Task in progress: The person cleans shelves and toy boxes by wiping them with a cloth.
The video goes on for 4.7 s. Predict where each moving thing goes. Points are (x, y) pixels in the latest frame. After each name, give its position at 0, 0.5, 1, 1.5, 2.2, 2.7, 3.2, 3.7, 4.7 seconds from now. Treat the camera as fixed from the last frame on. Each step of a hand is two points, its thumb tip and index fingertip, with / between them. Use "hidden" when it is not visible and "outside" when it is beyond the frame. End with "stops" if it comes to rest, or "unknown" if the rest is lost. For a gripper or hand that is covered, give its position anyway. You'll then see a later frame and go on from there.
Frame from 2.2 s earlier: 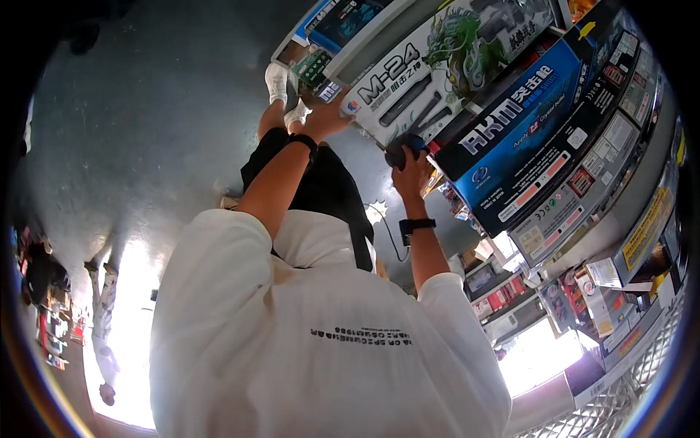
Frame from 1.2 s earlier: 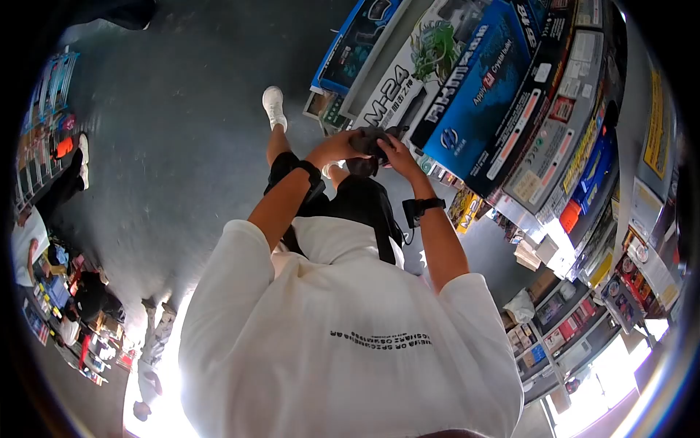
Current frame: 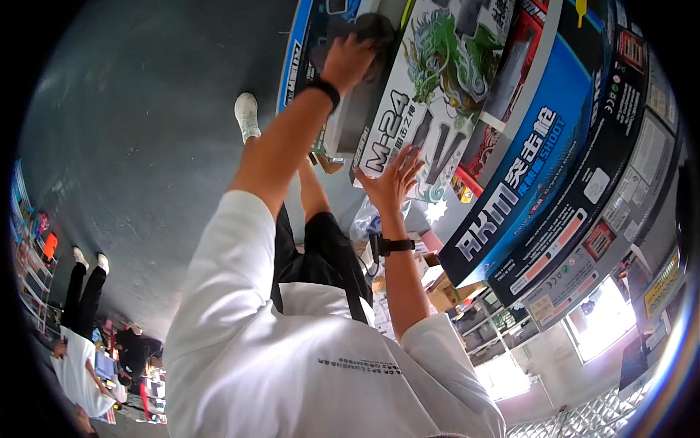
gray and blue cleaning cloth: (361, 38) (336, 129) (372, 30) (342, 146) (389, 328) (503, 255) (528, 226) (482, 245) hidden
left hand: (358, 63)/(371, 50) (333, 156)/(354, 140) (360, 49)/(370, 41) (325, 163)/(328, 145) (387, 368)/(414, 349) (485, 320)/(546, 227) (519, 218)/(553, 178) (471, 213)/(461, 222) unknown
right hand: (357, 172)/(410, 148) (357, 170)/(400, 145) (365, 186)/(404, 167) (331, 252)/(352, 229) (356, 304)/(406, 293) (491, 248)/(523, 249) (491, 247)/(491, 245) (461, 273)/(499, 279) unknown

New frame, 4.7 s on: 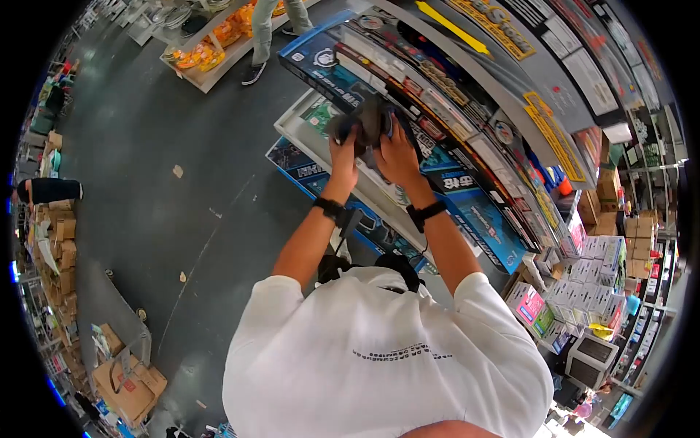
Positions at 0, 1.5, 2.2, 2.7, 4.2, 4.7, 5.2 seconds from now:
gray and blue cleaning cloth: (366, 124) (430, 190) (301, 64) (369, 120) (411, 136) (433, 168) (463, 206)
left hand: (353, 129)/(344, 125) (406, 171)/(416, 183) (287, 50)/(287, 54) (355, 107)/(368, 113) (420, 179)/(439, 161) (451, 240)/(462, 233) (414, 437)/outside
right hand: (377, 147)/(381, 135) (433, 216)/(453, 190) (296, 99)/(316, 72) (360, 145)/(377, 126) (443, 198)/(445, 176) (441, 206)/(459, 181) (471, 244)/(482, 226)

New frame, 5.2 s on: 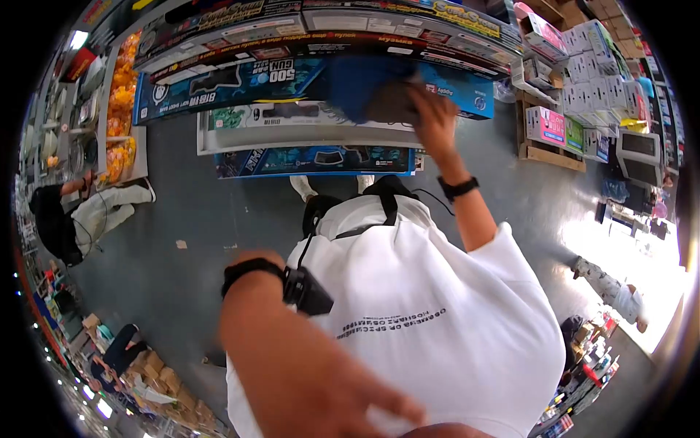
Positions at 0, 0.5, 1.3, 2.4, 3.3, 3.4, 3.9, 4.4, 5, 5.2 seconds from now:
gray and blue cleaning cloth: (374, 88) (381, 139) (198, 146) (357, 137) (415, 153) (408, 160) (333, 142) (264, 146) (261, 143) (245, 148)
left hand: outside (348, 186)/(359, 129) (210, 156)/(201, 148) (364, 151)/(355, 137) (423, 171)/(420, 164) (418, 177)/(414, 172) (340, 147)/(336, 145) (276, 150)/(277, 147) (267, 140)/(277, 150) (244, 148)/(265, 145)
right hand: (417, 117)/(410, 92) (395, 169)/(404, 147) (222, 152)/(207, 150) (367, 159)/(366, 138) (439, 166)/(434, 157) (435, 165)/(423, 153) (348, 152)/(332, 137) (276, 151)/(283, 151) (276, 151)/(261, 129) (244, 151)/(230, 136)

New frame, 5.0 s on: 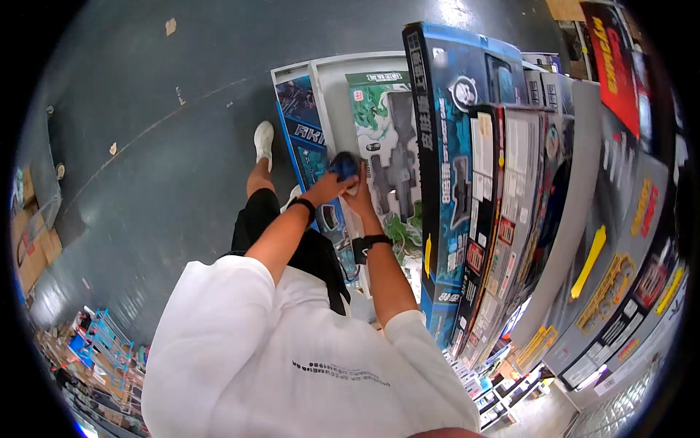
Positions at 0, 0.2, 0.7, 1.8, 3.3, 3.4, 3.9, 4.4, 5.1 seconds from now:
gray and blue cleaning cloth: (346, 168) (333, 141) (334, 55) (350, 56) (334, 93) (329, 92) (335, 103) (321, 132) (491, 50)
left hand: (354, 185)/(338, 184) (332, 140)/(337, 159) (308, 83)/(303, 58) (322, 79)/(329, 53) (330, 97)/(341, 91) (330, 110)/(335, 105) (322, 114)/(336, 114) (313, 129)/(334, 119) (497, 21)/(497, 2)
right hand: (341, 192)/(361, 164) (331, 146)/(349, 124) (342, 49)/(356, 42) (357, 51)/(377, 47) (349, 120)/(364, 94) (351, 132)/(373, 106) (352, 138)/(375, 120) (327, 141)/(334, 129) (422, 136)/(458, 122)

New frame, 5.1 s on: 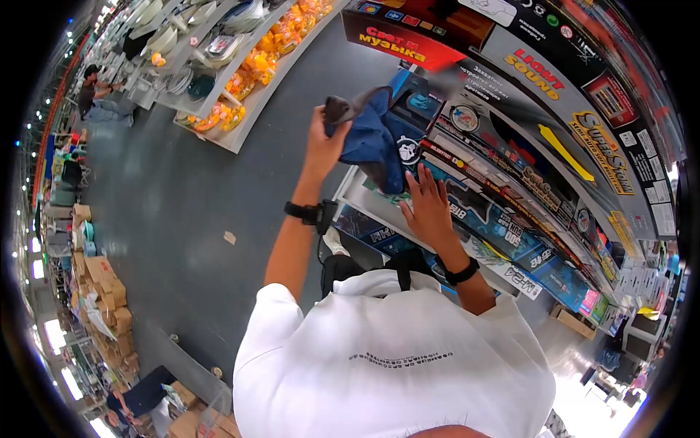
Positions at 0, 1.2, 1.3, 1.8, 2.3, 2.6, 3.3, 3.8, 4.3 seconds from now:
gray and blue cleaning cloth: (370, 134) (364, 137) (385, 160) (462, 221) (374, 159) (423, 199) (356, 167) (402, 160) (376, 148)
left hand: (350, 120)/(339, 106) (339, 150)/(353, 140) (338, 141)/(353, 136) (372, 141)/(366, 141) (371, 136)/(375, 133) (369, 143)/(369, 128) (345, 169)/(376, 150) (359, 141)/(393, 126) (349, 157)/(386, 158)
right hand: (403, 203)/(411, 175) (356, 164)/(365, 145) (386, 185)/(400, 169) (468, 213)/(490, 211) (370, 164)/(390, 155) (426, 189)/(445, 192) (359, 171)/(376, 164) (385, 161)/(402, 162) (357, 146)/(375, 161)

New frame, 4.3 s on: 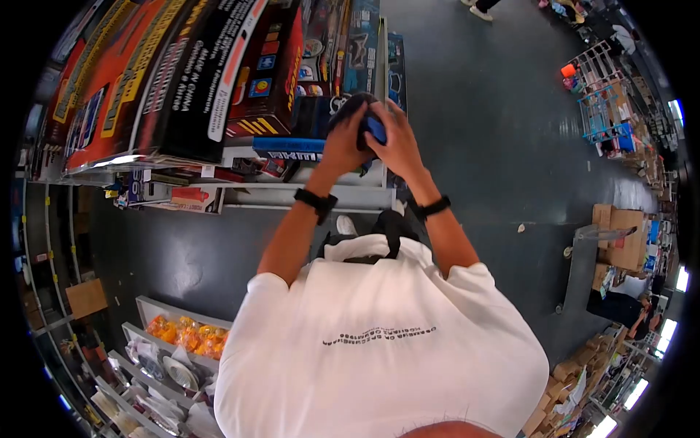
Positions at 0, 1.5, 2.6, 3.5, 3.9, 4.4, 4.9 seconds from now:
gray and blue cleaning cloth: (361, 120) (336, 113) (247, 127) (231, 159) (227, 171) (226, 140) (239, 140)
left hand: (374, 151)/(365, 109) (332, 143)/(317, 115) (246, 156)/(242, 144) (217, 170)/(217, 162) (215, 199)/(217, 190) (236, 176)/(233, 151) (228, 162)/(230, 145)
right hand: (369, 134)/(380, 108) (347, 137)/(352, 117) (239, 160)/(231, 148) (227, 133)/(236, 124) (227, 147)/(225, 138) (218, 134)/(226, 120) (230, 112)/(237, 95)

